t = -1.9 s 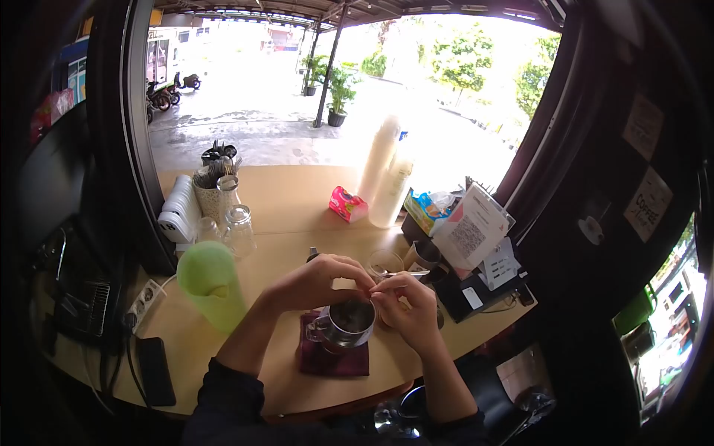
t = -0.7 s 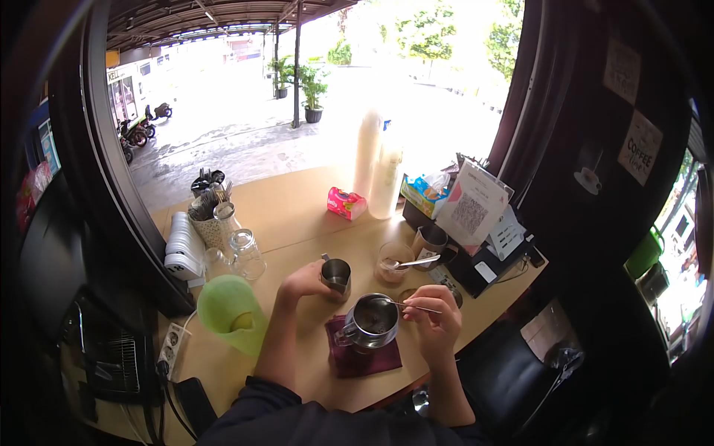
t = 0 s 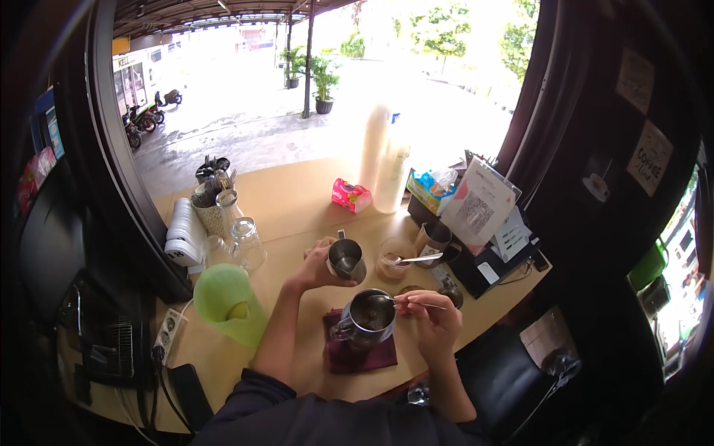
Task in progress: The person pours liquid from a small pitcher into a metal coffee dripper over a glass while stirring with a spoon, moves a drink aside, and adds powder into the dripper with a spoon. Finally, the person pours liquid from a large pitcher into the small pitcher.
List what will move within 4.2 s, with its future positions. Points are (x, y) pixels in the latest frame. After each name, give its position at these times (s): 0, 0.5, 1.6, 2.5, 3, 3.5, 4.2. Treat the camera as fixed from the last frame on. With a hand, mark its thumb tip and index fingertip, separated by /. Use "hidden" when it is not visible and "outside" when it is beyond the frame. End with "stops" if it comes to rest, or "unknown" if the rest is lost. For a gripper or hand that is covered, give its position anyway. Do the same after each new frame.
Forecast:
small steel pitcher: (345, 260) (354, 254) (365, 261) (367, 264) stops
metal stirring spoon: (411, 302) (415, 306) (410, 311) (405, 312) stops
left hand: (352, 288)/(345, 250) (359, 286)/(352, 236) (353, 285)/(357, 231) (352, 284)/(358, 233) (353, 285)/(360, 236) stops
right hand: (410, 303)/(410, 297) (414, 307)/(417, 301) (412, 314)/(420, 310) (404, 317)/(408, 314) (408, 315)/(411, 312) (410, 314)/(413, 311) (403, 317)/(405, 314)

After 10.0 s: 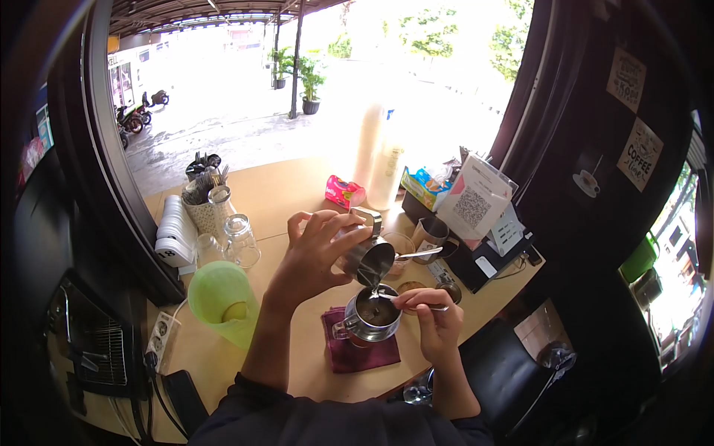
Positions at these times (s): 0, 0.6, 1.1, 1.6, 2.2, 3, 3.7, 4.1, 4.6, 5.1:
small steel pitcher: (371, 256) (373, 258) (372, 257) (373, 258) (374, 259) (372, 258) (350, 248) (344, 258) (339, 262) (343, 257)
left hand: (349, 277)/(368, 230) (350, 278)/(369, 231) (350, 278)/(368, 231) (350, 280)/(369, 232) (352, 281)/(370, 232) (352, 284)/(367, 230) (352, 276)/(342, 227) (349, 282)/(340, 242) (344, 285)/(332, 244) (364, 275)/(348, 248)
right hand: (421, 300)/(416, 298) (426, 298)/(420, 297) (432, 301)/(423, 300) (421, 304)/(415, 303) (418, 303)/(413, 303) (422, 297)/(414, 298) (423, 303)/(412, 301) (429, 302)/(417, 303) (401, 309)/(406, 304) (410, 303)/(412, 299)

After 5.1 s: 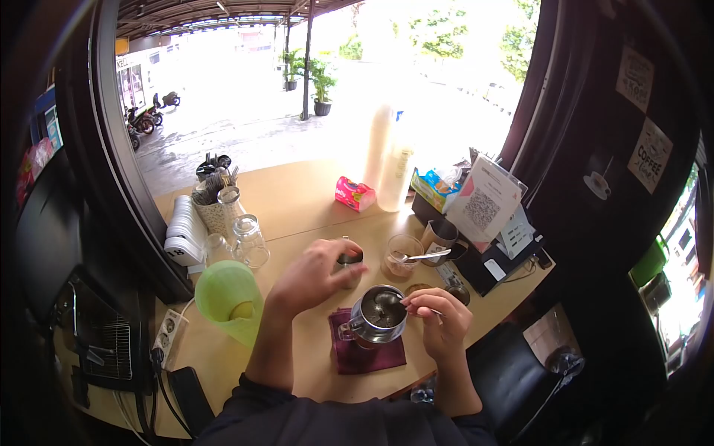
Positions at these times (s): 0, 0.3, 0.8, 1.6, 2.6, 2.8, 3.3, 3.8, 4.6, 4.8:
metal stirring spoon: (414, 306) (412, 305) (414, 309) (417, 300) (452, 273) (440, 275) (434, 294) (429, 302) (411, 326) (410, 331)
left hand: (370, 276)/(355, 248) (375, 335)/(390, 281) (375, 331)/(392, 285) (375, 327)/(393, 283) (374, 335)/(393, 280) (385, 306)/(389, 268) (386, 295)/(386, 265) (364, 284)/(367, 255) (362, 341)/(348, 304) (361, 341)/(348, 307)
right hand: (415, 305)/(417, 301) (411, 306)/(413, 299) (414, 313)/(412, 306) (425, 301)/(419, 300) (504, 281)/(486, 275) (483, 275)/(469, 273) (466, 291)/(462, 292) (450, 311)/(452, 311) (416, 332)/(423, 329) (415, 333)/(421, 332)

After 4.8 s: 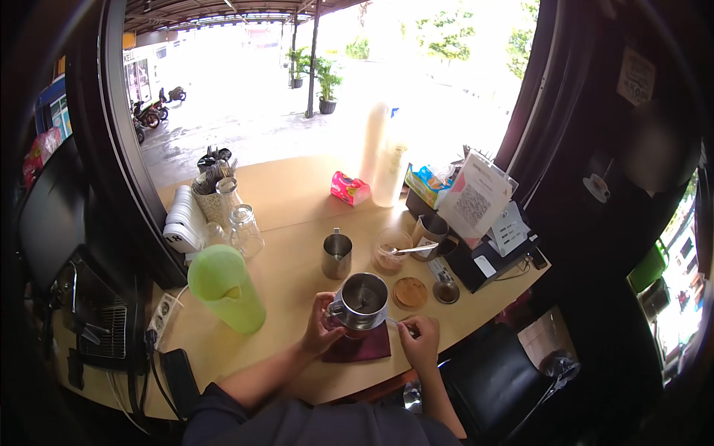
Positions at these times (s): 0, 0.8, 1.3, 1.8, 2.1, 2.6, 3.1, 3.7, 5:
metal coffee dripper: (363, 299) (361, 298) (381, 287) (456, 279) (452, 283) (451, 286) (445, 289) (445, 289) hidden
glass mug with orange drink: (354, 329) (354, 329) (354, 329) (354, 329) (354, 329) (354, 329) (354, 329) (347, 316) (308, 199)
left hand: (344, 329)/(335, 296) (360, 334)/(340, 293) (361, 335)/(341, 294) (361, 335)/(342, 296) (360, 335)/(342, 296) (357, 337)/(340, 295) (300, 293)/(324, 283) (301, 288)/(321, 282) (306, 283)/(308, 276)
right hand: (401, 326)/(407, 325) (344, 320)/(381, 262) (362, 307)/(404, 253) (443, 280)/(477, 266) (439, 284)/(473, 271) (441, 285)/(473, 274) (385, 313)/(404, 283) (349, 331)/(355, 290) (304, 201)/(320, 176)

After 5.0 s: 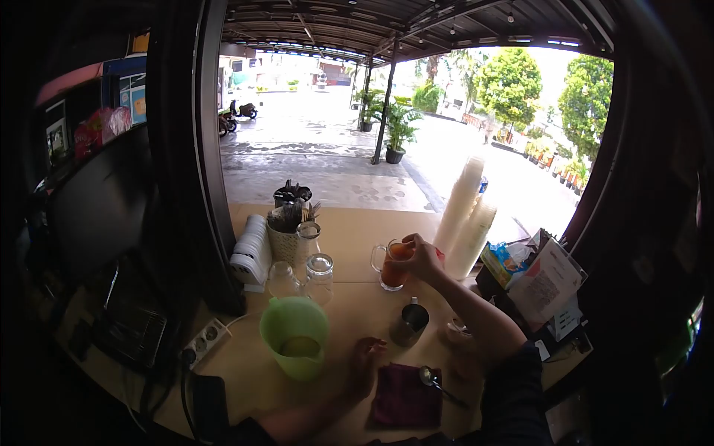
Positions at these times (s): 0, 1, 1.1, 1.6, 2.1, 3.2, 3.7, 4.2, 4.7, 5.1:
glass mug with orange drink: (395, 265) (388, 258) (388, 259) (389, 257) (387, 254) (385, 249) stops
empty clear glass mug: (319, 278) (319, 278) (319, 278) (319, 278) (319, 278) (319, 278) (319, 278) (318, 278) (339, 289) (412, 320)
right hand: (388, 265)/(407, 242) (380, 257)/(405, 232) (389, 261)/(398, 225) (392, 258)/(394, 229) (387, 259)/(391, 227) (387, 252)/(397, 232) (374, 244)/(391, 213) (314, 292)/(307, 257) (331, 299)/(333, 265) (410, 333)/(424, 291)

